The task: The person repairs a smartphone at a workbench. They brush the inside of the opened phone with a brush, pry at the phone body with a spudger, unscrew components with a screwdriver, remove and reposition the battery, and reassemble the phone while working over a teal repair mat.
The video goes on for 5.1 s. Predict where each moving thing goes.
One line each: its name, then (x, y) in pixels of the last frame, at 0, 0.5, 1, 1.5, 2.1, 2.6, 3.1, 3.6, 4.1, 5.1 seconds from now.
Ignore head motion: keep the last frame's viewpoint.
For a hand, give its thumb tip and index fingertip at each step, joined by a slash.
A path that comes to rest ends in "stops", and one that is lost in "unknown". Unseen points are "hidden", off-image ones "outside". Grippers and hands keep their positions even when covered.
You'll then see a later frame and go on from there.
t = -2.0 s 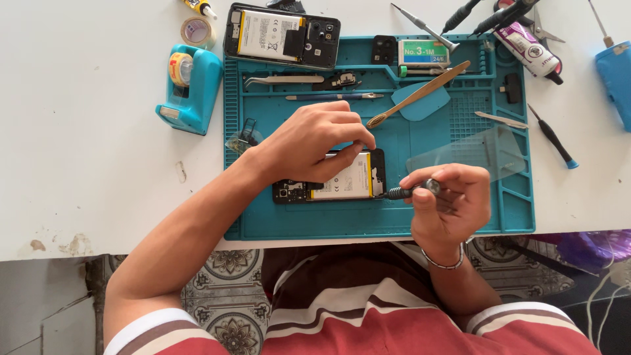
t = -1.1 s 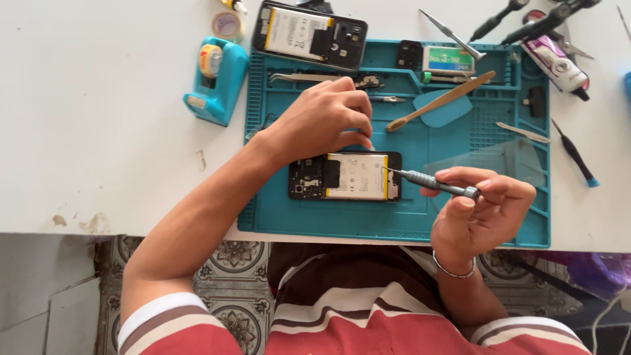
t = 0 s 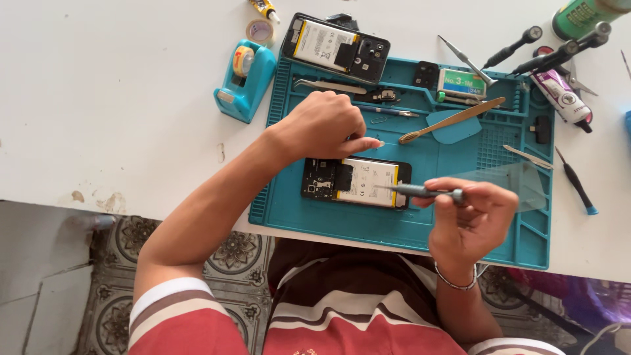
opened black smartphone with exposed battery: (356, 182) (356, 182) (356, 182) (355, 189) (346, 183) (347, 180) (336, 182) (345, 197) (356, 198) (321, 112)
grey precision screwdriver: (422, 191) (376, 222) (373, 215) (362, 211) hidden hidden (321, 189) (323, 171) (326, 160) (392, 101)
left hand: (379, 147)/(341, 147) (393, 139)/(345, 140) (395, 139)/(351, 139) (387, 143)/(345, 143) (358, 128)/(321, 129) (340, 121)/(306, 123) (346, 120)/(315, 125) (353, 122)/(319, 127) (357, 112)/(328, 125) (294, 44)/(351, 84)
right hand: (442, 193)/(470, 191) (377, 226)/(399, 214) (381, 218)/(402, 211) (368, 209)/(379, 208) (321, 215)/(325, 207) (335, 215)/(341, 207) (340, 225)/(345, 183) (343, 218)/(346, 178) (342, 214)/(343, 177) (364, 91)/(377, 77)

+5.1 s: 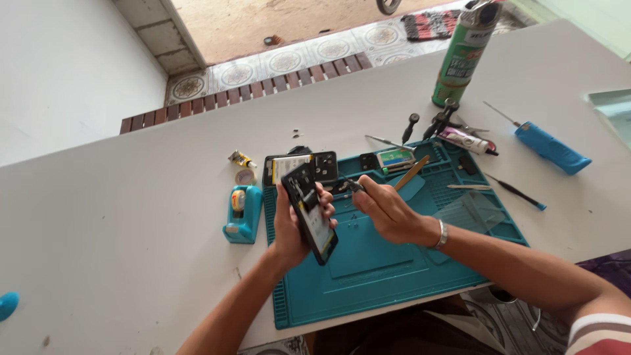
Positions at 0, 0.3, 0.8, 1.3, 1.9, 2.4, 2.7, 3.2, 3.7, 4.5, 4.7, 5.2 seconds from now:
opened black smartphone with exposed battery: (310, 214) (313, 218) (311, 220) (308, 221) (307, 221) (307, 220) (307, 221) (313, 230) stops
grey precision screwdriver: (354, 186) (352, 202) (348, 201) (357, 197) (358, 200) (359, 199) (359, 200) (362, 205) stops
left hand: (273, 175)/(323, 185) (295, 169)/(341, 198) (281, 176)/(336, 192) (284, 176)/(331, 194) (279, 176)/(335, 184) (281, 175)/(335, 186) (284, 172)/(338, 184) (304, 183)/(343, 193) (307, 177)/(343, 196) (312, 179)/(344, 197) stops
right hand: (332, 187)/(336, 175) (320, 206)/(324, 198) (323, 201)/(318, 186) (326, 194)/(330, 186) (327, 200)/(330, 194) (326, 197)/(328, 191) (320, 196)/(326, 191) (318, 200)/(336, 206) (320, 211)/(327, 194) (316, 205)/(324, 200) (318, 214)/(324, 201) (320, 216)/(322, 199)

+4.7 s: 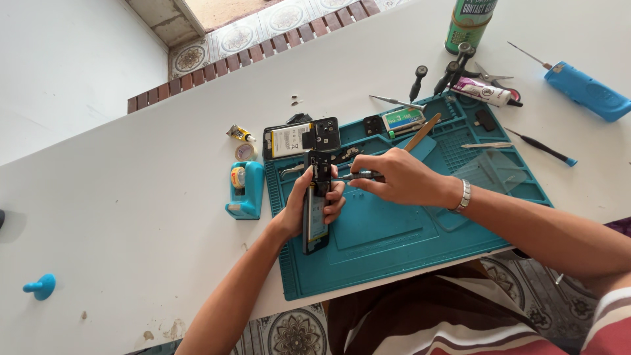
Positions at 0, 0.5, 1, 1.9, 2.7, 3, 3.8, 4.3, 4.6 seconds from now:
left hand: (311, 151)/(350, 167) (315, 148)/(352, 168) (320, 142)/(355, 165) (314, 150)/(350, 167) (310, 140)/(346, 162) stops
right hand: (318, 188)/(325, 173) (320, 190)/(322, 172) (323, 185)/(335, 169) (318, 188)/(301, 157) (318, 179)/(327, 140) (319, 182)/(325, 141) (322, 181)/(328, 162) (320, 180)/(326, 162) (318, 173)/(333, 170)

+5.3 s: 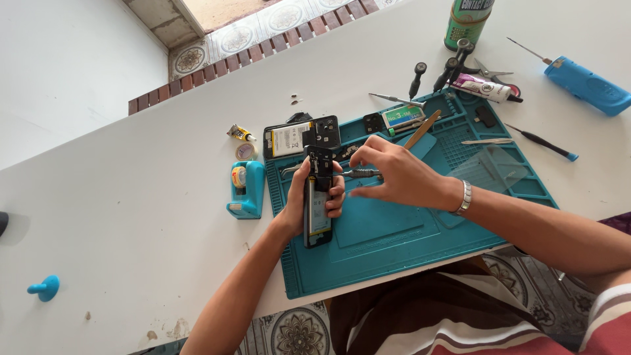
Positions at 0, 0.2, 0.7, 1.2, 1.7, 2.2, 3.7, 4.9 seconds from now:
grey precision screwdriver: (362, 174) (363, 171) (364, 171) (361, 172) (370, 170) (374, 164) (370, 172) (352, 184)
left hand: (309, 138)/(357, 158) (310, 138)/(356, 160) (309, 137)/(356, 159) (309, 136)/(357, 158) (310, 136)/(353, 156) (315, 136)/(367, 153) (318, 146)/(366, 156) (298, 145)/(357, 164)
right hand: (321, 189)/(327, 160) (322, 178)/(325, 147) (325, 180)/(320, 148) (337, 194)/(317, 159) (340, 179)/(339, 164) (349, 172)/(351, 159) (335, 187)/(321, 167) (324, 191)/(313, 168)

